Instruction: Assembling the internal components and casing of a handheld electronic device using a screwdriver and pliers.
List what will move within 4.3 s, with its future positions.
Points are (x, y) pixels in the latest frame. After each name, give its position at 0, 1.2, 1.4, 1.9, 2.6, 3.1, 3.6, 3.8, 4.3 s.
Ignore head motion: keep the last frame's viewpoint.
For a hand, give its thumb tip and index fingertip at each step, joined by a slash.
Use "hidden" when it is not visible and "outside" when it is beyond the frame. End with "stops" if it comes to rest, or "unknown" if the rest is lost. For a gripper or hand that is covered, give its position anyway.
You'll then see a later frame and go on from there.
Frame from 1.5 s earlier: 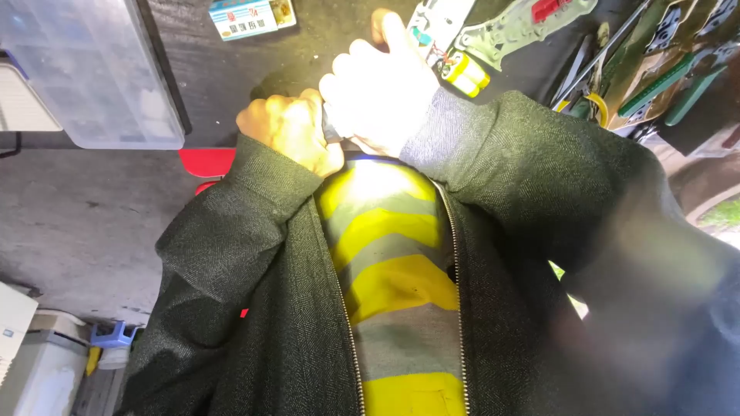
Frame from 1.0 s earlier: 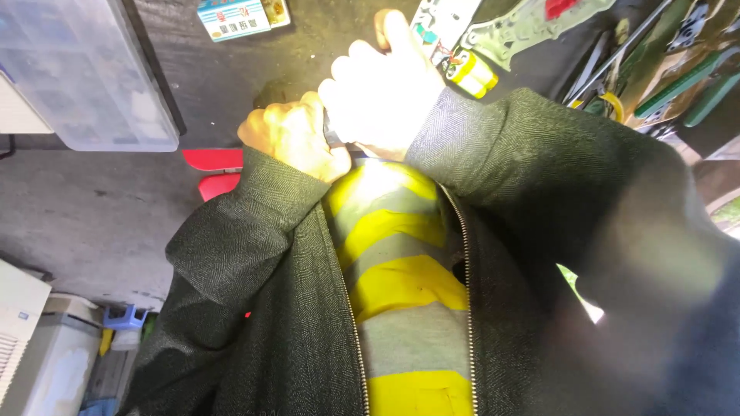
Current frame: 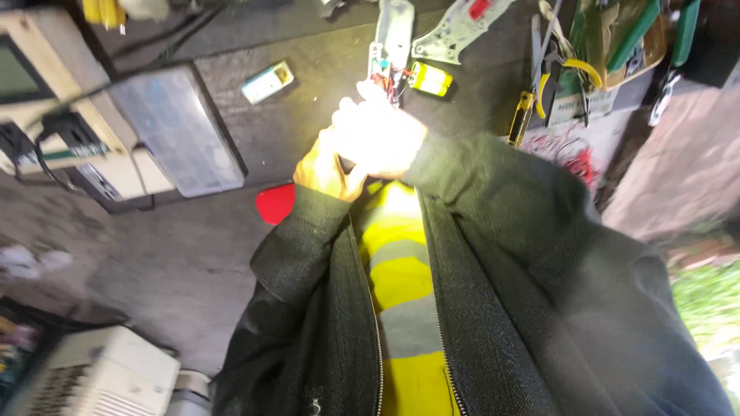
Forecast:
opened white cordless screwdriver with wired battery: (382, 83) (386, 112) (393, 112) (420, 99) (417, 112) (406, 109) (429, 102) (413, 102) (426, 93)
dark gray conical nose cap: hidden hidden hidden hidden (440, 177) (446, 168) (454, 164) (447, 165) (440, 159)
left hand: (377, 156)/(339, 139) (393, 158)/(374, 134) (400, 159)/(371, 132) (418, 159)/(415, 149) (409, 155)/(410, 133) (411, 143)/(428, 109) (398, 94)/(449, 97) (399, 91)/(431, 105) (407, 62)/(443, 95)
right hand: (345, 150)/(344, 140) (414, 118)/(433, 94) (410, 132)/(421, 104) (408, 136)/(408, 122) (450, 133)/(423, 158) (431, 181)/(428, 149) (436, 149)/(452, 137) (434, 154)/(444, 148) (431, 154)/(443, 162)

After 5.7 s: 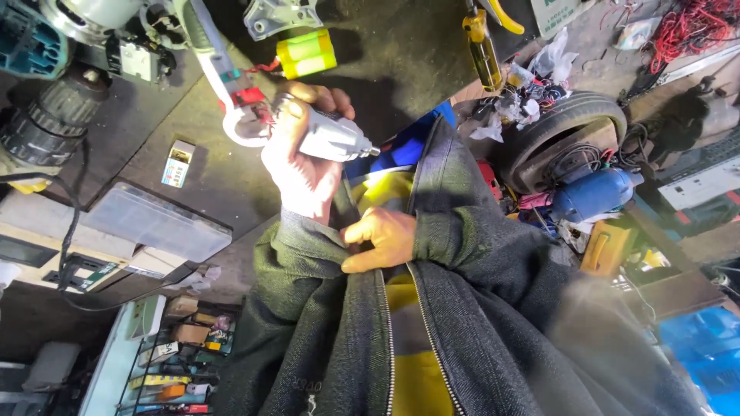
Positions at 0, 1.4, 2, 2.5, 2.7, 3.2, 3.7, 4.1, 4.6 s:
opened white cordless screwdriver with wired battery: (298, 122) (277, 129) (282, 115) (280, 115) (276, 115) (272, 113) (272, 117) (277, 117) (284, 122)
dark gray conical nose cap: hidden (377, 160) (371, 149) (370, 138) (370, 140) (372, 140) (374, 143) (368, 142) (361, 150)
left hand: (295, 104)/(308, 97) (220, 123)/(287, 104) (252, 109)/(289, 94) (246, 117)/(285, 92) (239, 116)/(282, 87) (225, 112)/(279, 85) (216, 120)/(278, 92) (243, 115)/(281, 90) (267, 102)/(280, 89)
right hand: (337, 267)/(357, 258) (356, 177)/(365, 132) (350, 171)/(370, 128) (368, 158)/(367, 113) (374, 159)/(370, 120) (377, 162)/(368, 118) (383, 168)/(383, 125) (366, 162)/(372, 124) (357, 168)/(372, 132)

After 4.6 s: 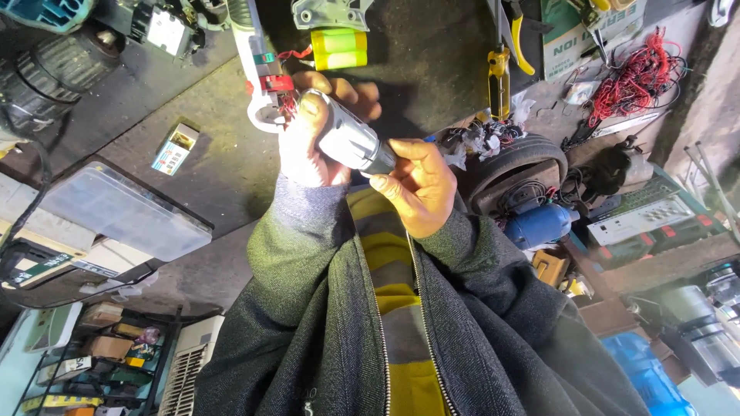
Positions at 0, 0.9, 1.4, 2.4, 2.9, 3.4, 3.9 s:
opened white cordless screwdriver with wired battery: (326, 122) (318, 123) (320, 128) (326, 130) (326, 131) (326, 138) (316, 146)
left hand: (317, 101)/(325, 90) (293, 102)/(325, 95) (297, 106)/(320, 103) (302, 107)/(319, 100) (315, 114)/(321, 106) (313, 121)/(322, 115) (323, 133)/(276, 115)
right hand: (374, 178)/(394, 145) (373, 176)/(386, 138) (370, 174)/(380, 136) (372, 123)/(397, 115) (383, 114)/(399, 114) (394, 116)/(414, 111) (390, 149)/(382, 183)

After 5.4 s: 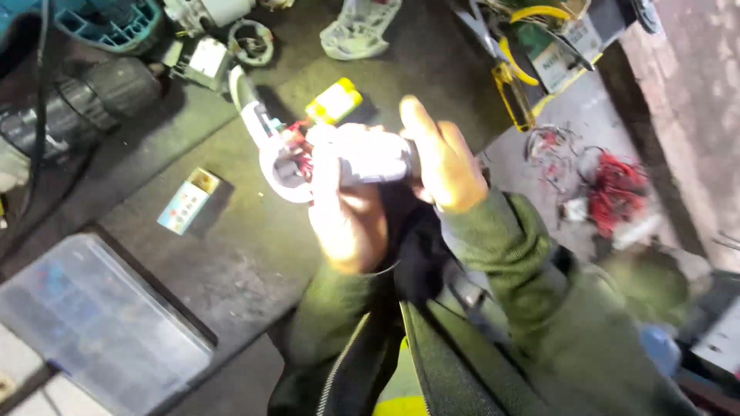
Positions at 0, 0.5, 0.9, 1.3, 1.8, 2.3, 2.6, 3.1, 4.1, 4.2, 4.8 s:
opened white cordless screwdriver with wired battery: (324, 155) (322, 178) (367, 173) (365, 185) (338, 181) (340, 176) (338, 172) (334, 172) (340, 175) stops
dark gray conical nose cap: (413, 162) (383, 159) (402, 166) (408, 164) (418, 161) (428, 158) (424, 155) (422, 153) (428, 154) (436, 149) (448, 152)
left hand: (334, 152)/(321, 125) (412, 247)/(414, 261) (387, 204)/(353, 153) (385, 210)/(342, 154) (388, 193)/(370, 144) (398, 183)/(382, 146) (395, 177)/(381, 145) (404, 177)/(381, 138) (409, 184)/(388, 143) (407, 181)/(392, 137) (403, 185)/(383, 145)
right hand: (405, 99)/(395, 148) (395, 112)/(409, 153) (412, 126)/(425, 154) (404, 146)/(429, 168) (417, 135)/(417, 136) (425, 172)/(413, 125) (421, 183)/(416, 130) (423, 173)/(414, 132) (423, 180)/(410, 132) (428, 177)/(418, 129) (439, 172)/(436, 131)

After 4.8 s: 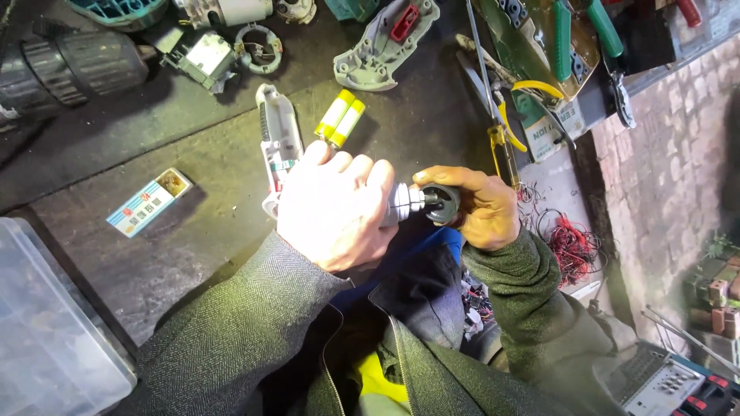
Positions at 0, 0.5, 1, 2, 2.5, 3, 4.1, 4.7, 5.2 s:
dark gray conical nose cap: (441, 203) (455, 197) (444, 195) (418, 206) (418, 208) (416, 212) (409, 220) stops
left hand: (388, 225)/(376, 181) (389, 226)/(376, 178) (387, 225)/(377, 180) (392, 226)/(381, 184) (391, 234)/(381, 192) (393, 231)/(384, 193) (388, 225)/(380, 201) (389, 225)/(375, 209) (378, 210)/(374, 212)
right hand: (428, 221)/(433, 181) (446, 218)/(449, 172) (454, 214)/(434, 170) (414, 224)/(414, 180) (410, 226)/(411, 185) (407, 225)/(410, 192) (418, 177)/(419, 205) (428, 172)/(432, 169) (425, 187)/(420, 206)

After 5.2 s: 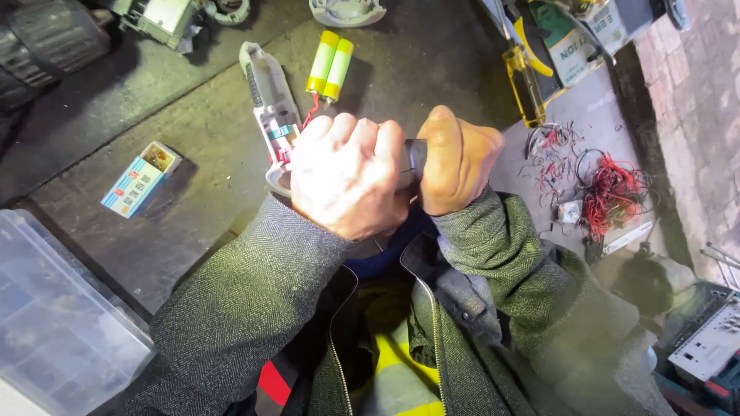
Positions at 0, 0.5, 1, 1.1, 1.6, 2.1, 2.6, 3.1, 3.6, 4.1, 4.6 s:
dark gray conical nose cap: (417, 159) (419, 169) (418, 173) (412, 171) (408, 178) (405, 184) (407, 187) (410, 192) (412, 190) (411, 188) (409, 167)
left hand: (384, 159)/(378, 161) (392, 157)/(380, 167) (392, 161)/(379, 165) (385, 153)/(376, 164) (378, 150)/(376, 167) (407, 198)/(377, 172) (405, 172)/(376, 183) (381, 154)/(375, 180) (382, 147)/(377, 172) (379, 152)/(379, 169) (398, 182)/(373, 150)
right hand: (432, 125)/(430, 148) (429, 141)/(430, 164) (425, 133)/(428, 173) (413, 140)/(428, 172) (410, 124)/(431, 174) (394, 212)/(415, 176) (408, 164)/(422, 179) (415, 163)/(425, 183) (399, 199)/(405, 194) (397, 187)/(417, 178) (408, 194)/(429, 173)

